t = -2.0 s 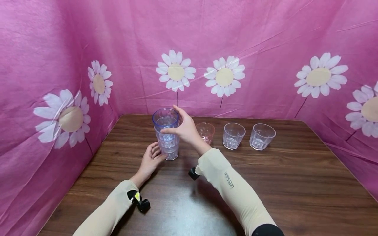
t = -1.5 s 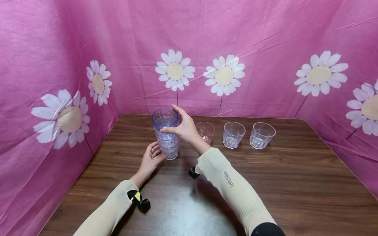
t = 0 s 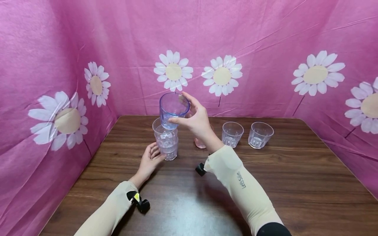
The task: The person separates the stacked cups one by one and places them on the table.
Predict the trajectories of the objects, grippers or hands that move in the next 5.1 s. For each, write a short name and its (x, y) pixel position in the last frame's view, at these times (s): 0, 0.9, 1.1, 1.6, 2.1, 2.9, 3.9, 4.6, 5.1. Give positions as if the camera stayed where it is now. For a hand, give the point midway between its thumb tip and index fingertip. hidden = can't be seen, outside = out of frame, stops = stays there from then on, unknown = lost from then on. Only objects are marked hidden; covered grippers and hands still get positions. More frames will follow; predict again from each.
blue translucent cup: (174, 111) (203, 118) (208, 121) (223, 132) (239, 142) (260, 152) (272, 155) stops
right hand: (179, 105) (209, 114) (215, 117) (229, 129) (246, 138) (269, 149) (282, 150) (288, 143) (278, 134)

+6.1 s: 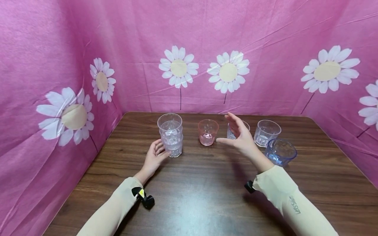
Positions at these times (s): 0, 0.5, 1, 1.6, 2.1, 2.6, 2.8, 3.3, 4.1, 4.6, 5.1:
clear plastic cup: (170, 128) (170, 128) (170, 128) (170, 128) (170, 127) (171, 125) (170, 124) (175, 119) (188, 117) (197, 121) (205, 128)
right hand: (228, 127) (205, 123) (186, 121) (175, 124) (174, 125) (174, 122) (175, 121) (179, 114) (193, 113) (203, 117) (212, 126)

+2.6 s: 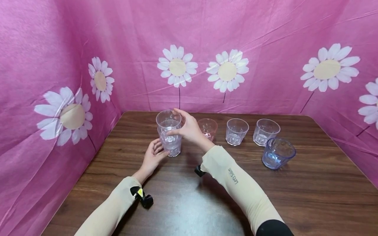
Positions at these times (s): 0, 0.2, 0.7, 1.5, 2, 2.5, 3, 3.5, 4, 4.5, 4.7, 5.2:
clear plastic cup: (169, 125) (169, 124) (174, 118) (186, 116) (195, 120) (204, 128) (214, 137) (223, 145) (234, 152) (241, 153) (243, 154) (244, 154)
right hand: (173, 121) (173, 120) (177, 113) (192, 112) (201, 116) (210, 125) (221, 135) (230, 143) (241, 149) (249, 150) (251, 150) (253, 151)

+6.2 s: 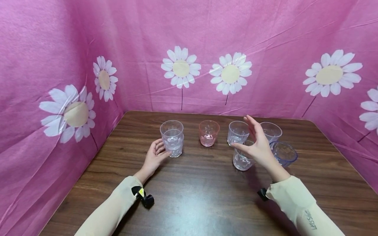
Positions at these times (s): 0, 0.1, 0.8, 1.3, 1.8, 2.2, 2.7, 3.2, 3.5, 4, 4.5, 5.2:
clear plastic cup: (172, 134) (172, 134) (172, 134) (172, 134) (172, 134) (172, 134) (172, 130) (183, 126) (195, 131) (207, 147) (210, 157) (211, 158)
right hand: (245, 130) (240, 129) (201, 126) (182, 129) (178, 131) (177, 131) (177, 127) (190, 123) (202, 128) (215, 145) (217, 154) (218, 157)

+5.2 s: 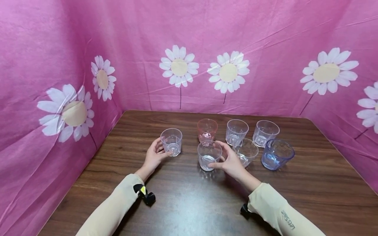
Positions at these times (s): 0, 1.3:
right hand: (217, 155) (233, 159)

